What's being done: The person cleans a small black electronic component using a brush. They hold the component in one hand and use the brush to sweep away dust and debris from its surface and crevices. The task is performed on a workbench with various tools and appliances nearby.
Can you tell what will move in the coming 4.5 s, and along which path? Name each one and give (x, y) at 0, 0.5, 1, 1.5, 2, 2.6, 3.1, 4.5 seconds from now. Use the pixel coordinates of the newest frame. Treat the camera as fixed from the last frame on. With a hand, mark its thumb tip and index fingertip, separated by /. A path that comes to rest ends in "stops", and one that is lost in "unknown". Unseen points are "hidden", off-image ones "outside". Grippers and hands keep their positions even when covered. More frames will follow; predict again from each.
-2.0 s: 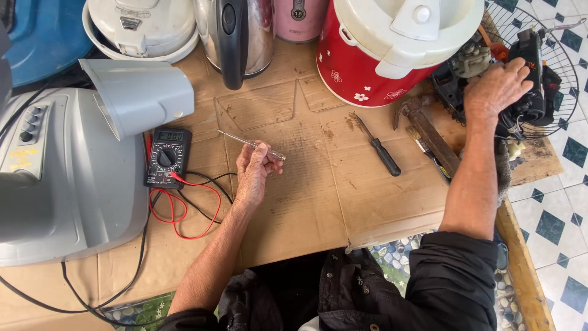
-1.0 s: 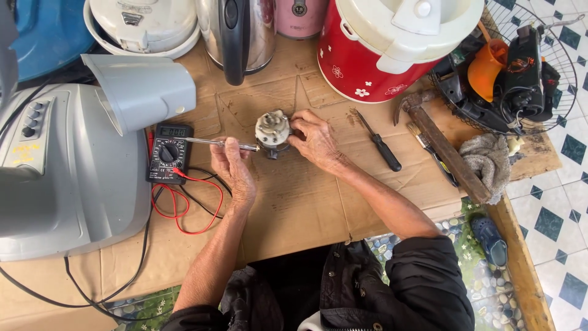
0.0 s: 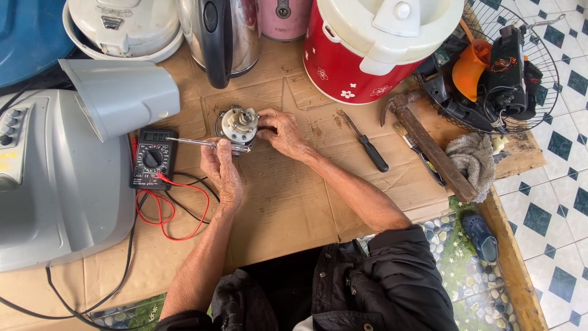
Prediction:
clear-handled tester screwdriver: (211, 143) (211, 142) (211, 143) (208, 143) (209, 144) (210, 144) (210, 145) (228, 151)
black plastic fan neck joint: (459, 109) (459, 109) (459, 109) (459, 109) (459, 109) (446, 106) (465, 97) (256, 122)
dark plastic tube housing: (434, 75) (434, 75) (434, 75) (438, 67) (454, 63) (430, 78) stops
left hand: (223, 139)/(227, 142) (223, 138)/(227, 141) (226, 143)/(226, 141) (223, 144)/(225, 142) (225, 145)/(224, 142) (225, 144)/(225, 144) (224, 145)/(225, 145) (245, 147)/(242, 148)
right hand: (257, 136)/(253, 127) (272, 129)/(265, 119) (442, 80)/(453, 70) (442, 72)/(461, 62) (477, 47)/(475, 52) (452, 113)/(435, 102) (465, 95)/(457, 78) (317, 108)/(311, 110)

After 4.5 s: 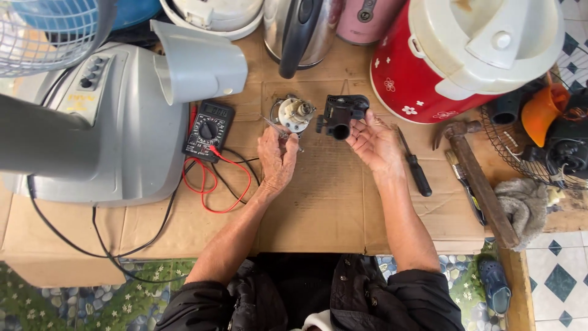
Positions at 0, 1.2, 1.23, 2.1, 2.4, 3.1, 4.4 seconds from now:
clear-handled tester screwdriver: (283, 134) (309, 163) (308, 163) (314, 173) stops
black plastic fan neck joint: (344, 114) (333, 129) (333, 129) (297, 130) (273, 113) (266, 100) (277, 146)
black knob screw: (320, 124) hidden hidden (328, 136) (312, 121) (307, 108) (312, 133)
left hand: (294, 134)/(291, 134) (321, 157)/(313, 132) (322, 157)/(312, 131) (329, 137)/(295, 118) (312, 103)/(277, 77) (288, 83)/(269, 77) (307, 152)/(290, 128)
right hand: (372, 111)/(365, 112) (357, 117)/(350, 130) (357, 117)/(351, 130) (322, 155)/(339, 109) (294, 123)/(308, 103) (292, 115)/(309, 104) (342, 115)/(331, 87)

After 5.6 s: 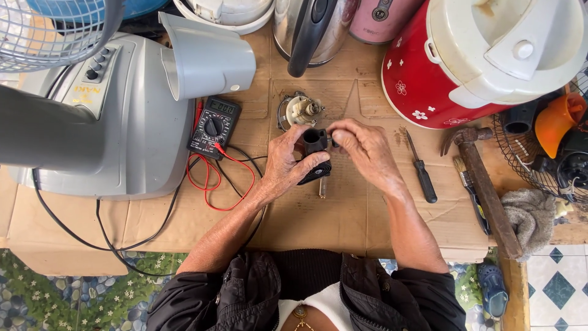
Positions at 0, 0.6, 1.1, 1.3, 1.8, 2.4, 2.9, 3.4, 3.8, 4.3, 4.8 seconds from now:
black plastic fan neck joint: (313, 154) (309, 155) (307, 155) (305, 155) (303, 151) (303, 151) (303, 152) (294, 151) (300, 155) (299, 147) (304, 150)
black knob screw: (334, 139) (330, 137) (328, 135) (327, 136) (327, 134) (327, 135) (351, 155) (344, 153) (356, 145) (355, 142) (357, 134)
left hand: (328, 154)/(316, 133) (323, 151)/(312, 131) (321, 153)/(312, 133) (321, 153)/(312, 133) (313, 146)/(308, 127) (315, 148)/(307, 129) (315, 147)/(308, 129) (299, 136)/(296, 120) (311, 146)/(306, 125) (315, 152)/(303, 131) (320, 159)/(296, 121)
right hand: (335, 139)/(329, 127) (330, 143)/(333, 108) (324, 143)/(323, 127) (328, 140)/(328, 113) (324, 144)/(327, 107) (323, 144)/(328, 119) (342, 127)/(341, 119) (346, 172)/(350, 142) (349, 150)/(351, 132) (346, 143)/(356, 133) (351, 136)/(361, 136)

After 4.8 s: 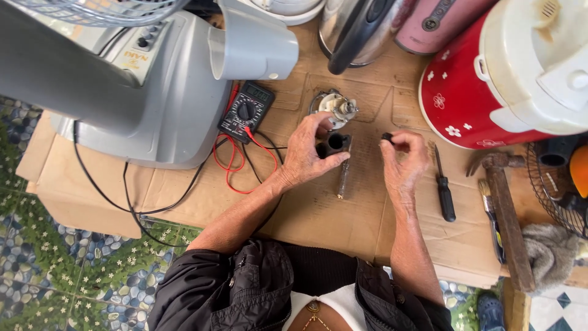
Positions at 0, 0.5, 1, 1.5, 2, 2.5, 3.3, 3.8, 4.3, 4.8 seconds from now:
black plastic fan neck joint: (334, 144) (325, 151) (328, 150) (346, 148) (339, 150) (356, 139) (353, 132) (353, 136) stops
black-handled screwdriver: (443, 182) (443, 182) (446, 181) (450, 185) (467, 176) (499, 159) stops
small paintbrush: (492, 219) (492, 219) (492, 219) (492, 219) (492, 219) (492, 219) (512, 203) (521, 211) (523, 199) (473, 161)
left hand: (348, 156)/(330, 114) (336, 165)/(326, 133) (318, 166)/(317, 145) (330, 158)/(326, 143) (332, 157)/(327, 143) (347, 157)/(344, 136) (342, 145)/(336, 121) stops
right hand: (382, 138)/(392, 140) (385, 142)/(389, 138) (438, 198)/(456, 196) (453, 189)/(469, 190) (434, 197)/(451, 183) (487, 232)/(500, 223) (474, 223)/(491, 218) (495, 232)/(507, 227) (486, 205)/(485, 208) (442, 170)/(440, 166)

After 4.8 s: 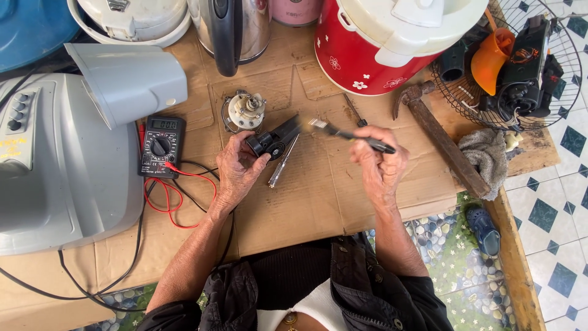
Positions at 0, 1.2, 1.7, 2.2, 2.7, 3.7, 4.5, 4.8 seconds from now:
small paintbrush: (345, 134) (328, 121) (324, 117) (318, 127) (323, 119) (323, 121) (304, 137) (299, 143)
right hand: (357, 137)/(355, 134) (331, 126)/(327, 124) (330, 119)/(327, 115) (321, 132)/(320, 130) (332, 122)/(328, 120) (334, 124)/(331, 123) (316, 141)/(315, 139) (312, 146)/(311, 143)

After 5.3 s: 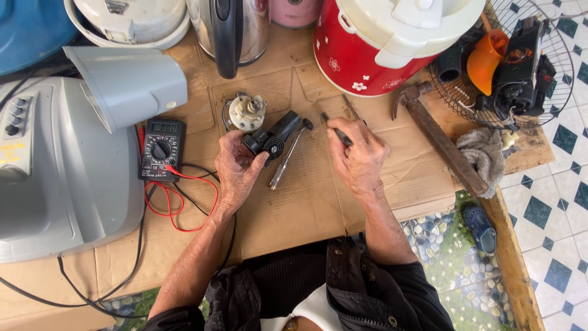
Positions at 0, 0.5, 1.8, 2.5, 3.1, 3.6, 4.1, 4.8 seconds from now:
small paintbrush: (332, 125) (305, 145) (310, 130) (324, 133) (290, 153) (325, 130) (294, 154) (304, 139)
right hand: (333, 126)/(329, 125) (310, 145)/(308, 142) (314, 131)/(311, 129) (324, 133)/(322, 132) (293, 158)/(295, 157) (330, 133)/(329, 132) (301, 163)/(302, 158) (311, 144)/(312, 140)

